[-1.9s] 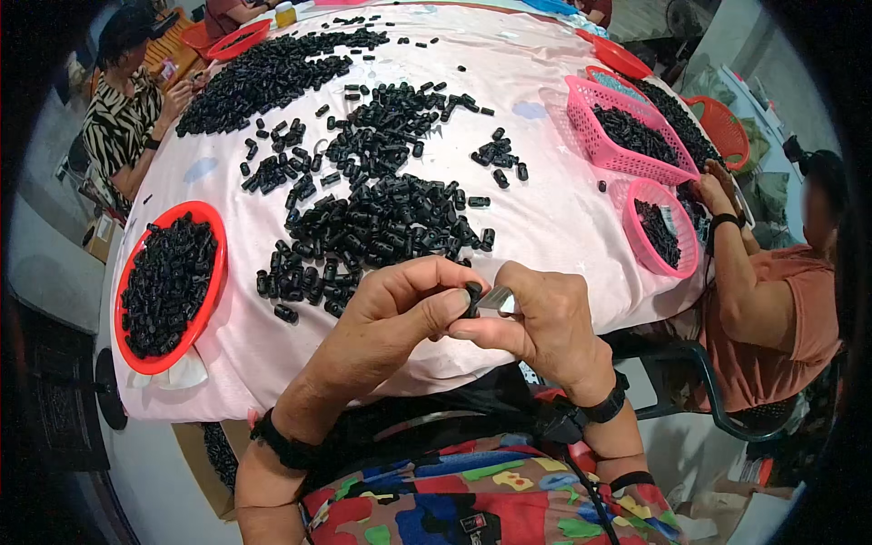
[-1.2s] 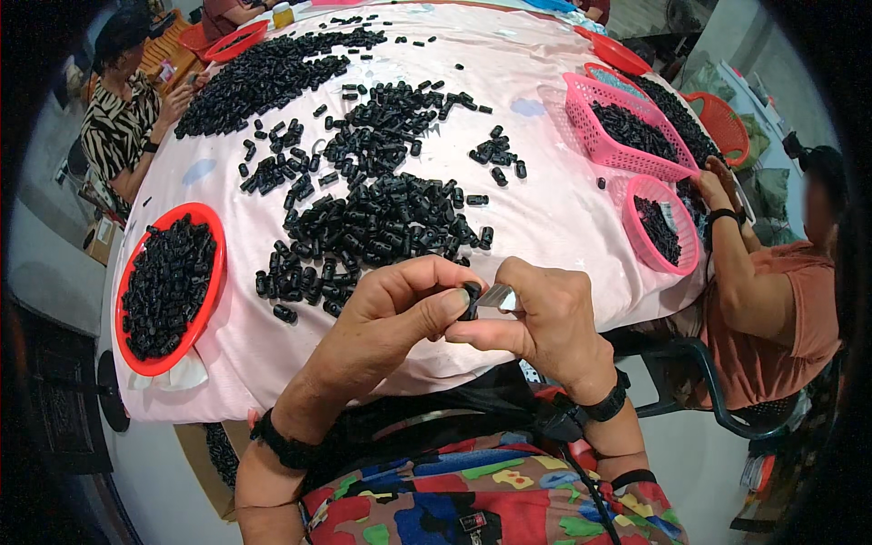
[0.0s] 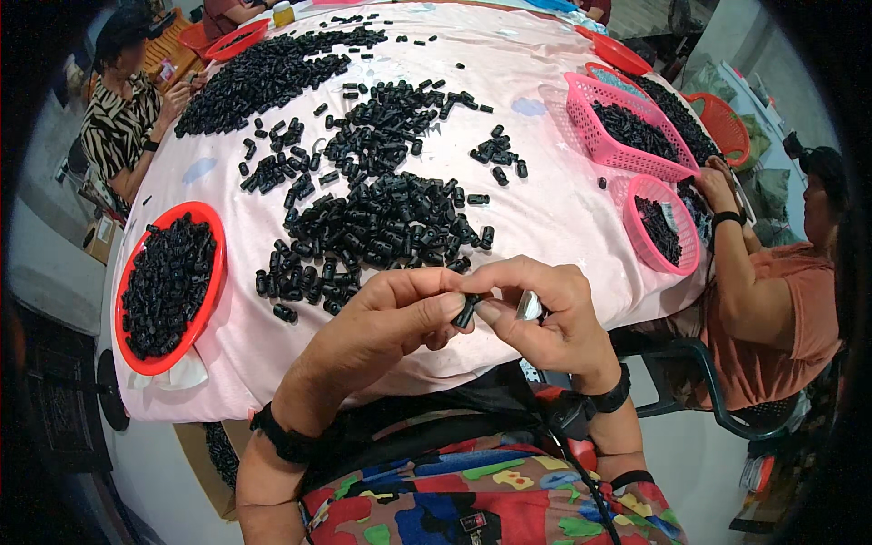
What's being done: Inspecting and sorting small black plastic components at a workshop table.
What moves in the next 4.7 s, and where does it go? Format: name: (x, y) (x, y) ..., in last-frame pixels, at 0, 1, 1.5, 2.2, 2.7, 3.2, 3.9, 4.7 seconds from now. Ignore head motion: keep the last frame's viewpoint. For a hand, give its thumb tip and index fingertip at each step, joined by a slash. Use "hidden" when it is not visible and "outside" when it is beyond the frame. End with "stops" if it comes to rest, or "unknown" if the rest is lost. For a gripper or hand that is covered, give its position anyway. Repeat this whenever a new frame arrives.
blade with white wrapped handle: (527, 307) (538, 321) (546, 331) (540, 331) (510, 301) stops
left hand: (458, 293)/(481, 294) (456, 282)/(469, 279) (463, 296)/(478, 281) (464, 298)/(480, 280) (465, 298)/(483, 280) stops
right hand: (500, 317)/(472, 282) (486, 320)/(480, 285) (489, 323)/(492, 293) (475, 337)/(501, 312) (455, 344)/(499, 301) stops

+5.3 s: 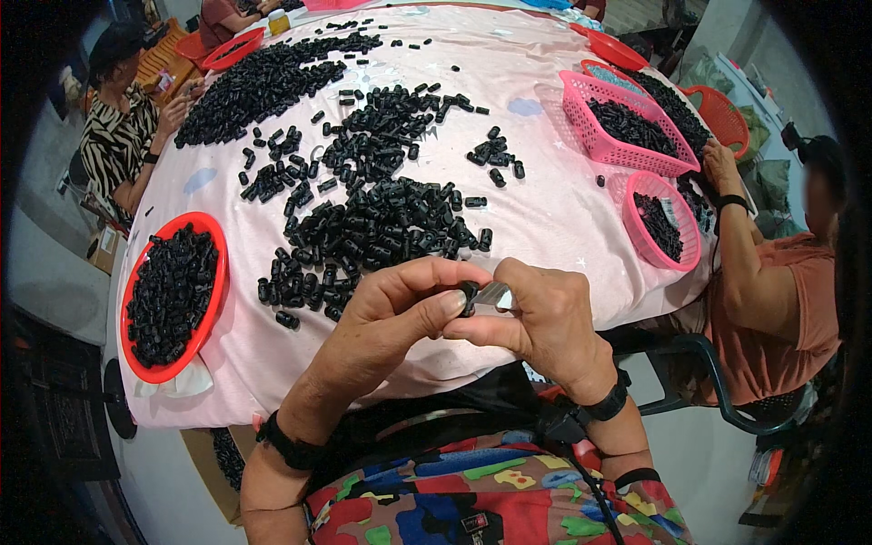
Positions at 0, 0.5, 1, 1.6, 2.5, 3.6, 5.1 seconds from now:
blade with white wrapped handle: (503, 300) (503, 300) (525, 308) (529, 296) (544, 302) (512, 297) (503, 303)
left hand: (460, 298)/(480, 280) (459, 301)/(481, 279) (457, 298)/(467, 267) (454, 290)/(467, 273) (464, 309)/(472, 275) (461, 299)/(482, 283) (461, 305)/(474, 290)
right hand: (453, 335)/(504, 298) (456, 333)/(503, 299) (472, 316)/(477, 278) (482, 300)/(473, 283) (492, 303)/(498, 284) (457, 338)/(502, 297) (457, 338)/(505, 297)

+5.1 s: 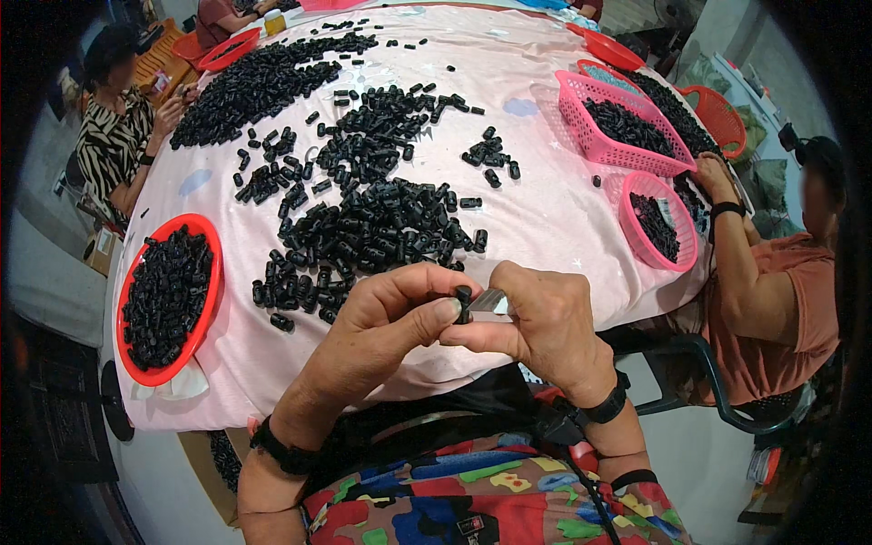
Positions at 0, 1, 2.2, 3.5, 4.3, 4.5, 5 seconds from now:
blade with white wrapped handle: (499, 305) (494, 310) (533, 300) (501, 301) (495, 309) (525, 309) (532, 308)
left hand: (456, 308)/(470, 292) (454, 307)/(468, 291) (449, 302)/(467, 286) (456, 304)/(464, 287) (451, 301)/(460, 285) (450, 300)/(463, 289) (446, 292)/(460, 271)
right hand: (452, 341)/(500, 299) (451, 343)/(498, 302) (486, 299)/(475, 277) (453, 339)/(508, 299) (452, 340)/(498, 302) (469, 326)/(483, 278) (480, 314)/(489, 283)

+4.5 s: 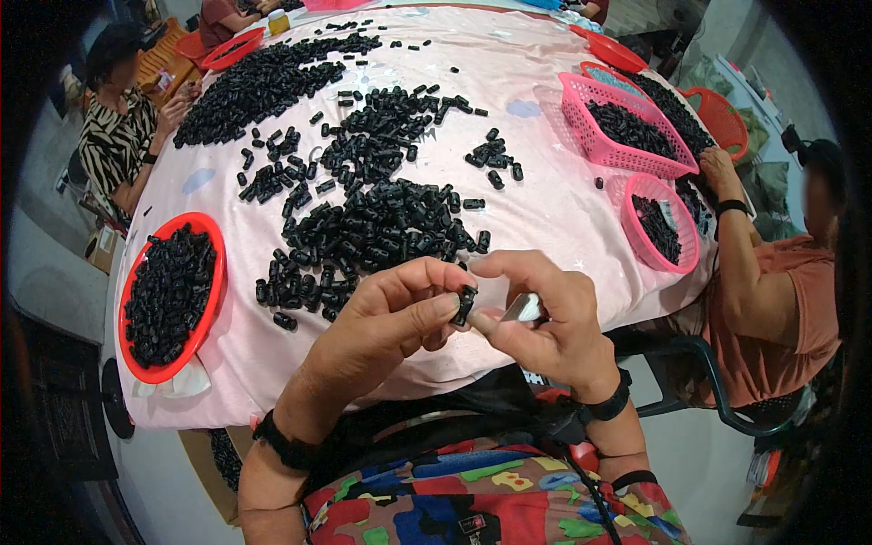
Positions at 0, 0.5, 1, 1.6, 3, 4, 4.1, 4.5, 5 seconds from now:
small black plastic component: (463, 305) (466, 288) (461, 297) (466, 302) (463, 297) (470, 291) (468, 291) (410, 258) (330, 265)
blade with white wrapped handle: (526, 309) (533, 309) (524, 337) (509, 301) (491, 312) (533, 295) (533, 293) (530, 212) (500, 247)
left hand: (452, 300)/(465, 289) (448, 292)/(462, 272) (446, 288)/(460, 278) (453, 294)/(470, 277) (452, 295)/(468, 283) (460, 282)/(485, 279) (462, 277)/(483, 277) (402, 243)/(428, 243) (317, 258)/(330, 252)
right hand: (471, 326)/(485, 279) (481, 314)/(490, 284) (476, 329)/(475, 292) (454, 340)/(496, 304) (448, 340)/(494, 305) (473, 306)/(473, 265) (471, 296)/(472, 267) (478, 203)/(472, 222) (494, 251)/(497, 237)

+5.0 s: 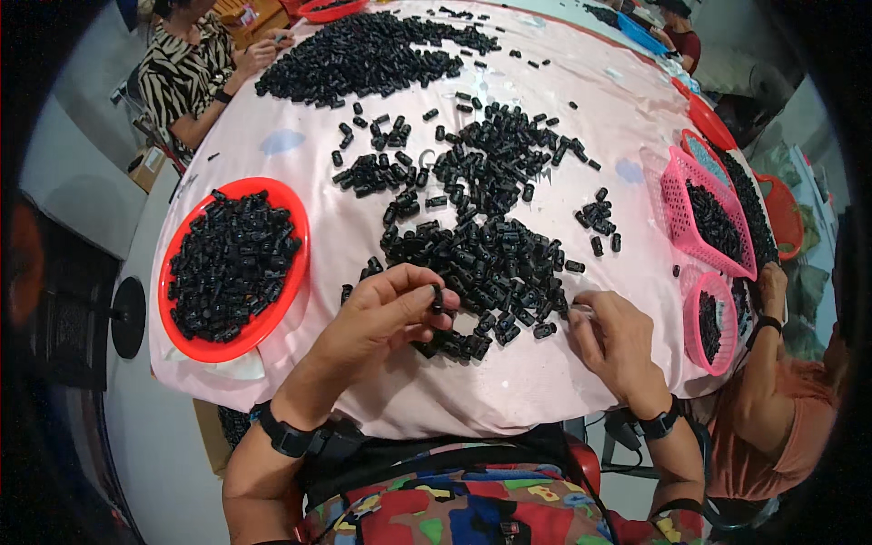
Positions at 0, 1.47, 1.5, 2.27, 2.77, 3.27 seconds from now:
small black plastic component: (437, 298) (484, 365) (488, 379) (499, 373) (464, 405) (480, 416)
blade with white wrapped handle: (586, 315) (610, 329) (608, 329) (507, 349) (478, 377) (495, 393)
left hand: (427, 288)/(439, 283) (477, 373)/(495, 362) (486, 377)/(504, 364) (481, 371)/(501, 356) (447, 400)/(469, 381) (468, 407)/(482, 395)
right hand: (580, 316)/(587, 305) (604, 337)/(600, 317) (606, 332)/(603, 310) (710, 536)/(729, 520) unknown

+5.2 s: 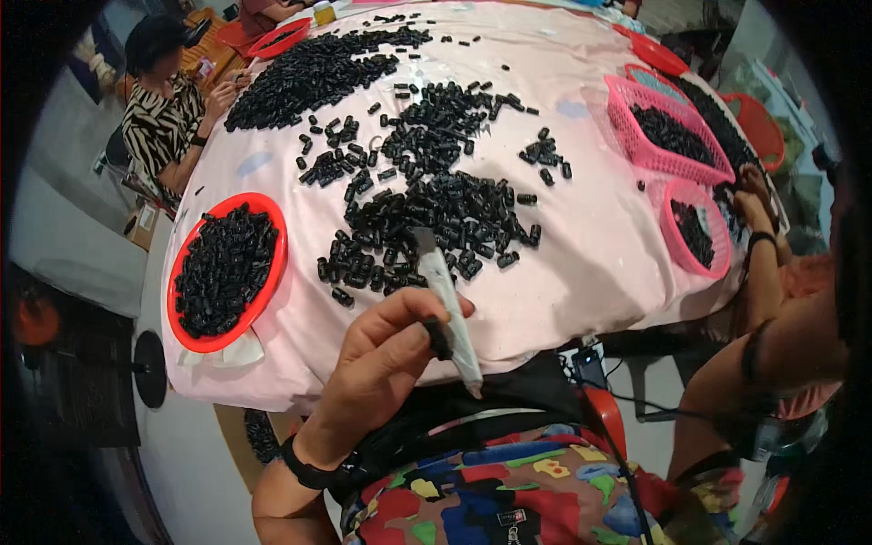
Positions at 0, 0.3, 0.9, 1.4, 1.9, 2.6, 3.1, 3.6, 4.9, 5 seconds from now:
small black plastic component: (439, 338) (441, 339) (487, 294) (473, 308) (483, 300) (484, 299) (482, 299) (481, 298) (469, 289) (471, 288)
blade with white wrapped handle: (447, 308) (449, 310) (545, 290) (521, 302) (525, 304) (527, 302) (525, 303) (523, 303) (533, 338) (528, 347)
left hand: (413, 328)/(439, 309) (424, 330)/(449, 318) (466, 286)/(498, 262) (454, 296)/(487, 275) (468, 298)/(499, 274) (466, 300)/(492, 271) (467, 298)/(493, 271) (466, 299)/(490, 271) (461, 296)/(480, 280) (463, 292)/(483, 277)
right hand: (799, 233)/(784, 223) (478, 239)/(460, 251) (545, 267)/(522, 277) (465, 341)/(503, 317) (470, 336)/(507, 308) (469, 334)/(515, 307) (470, 333)/(517, 306) (470, 333)/(514, 304) (502, 321)/(483, 291) (502, 322)/(484, 296)

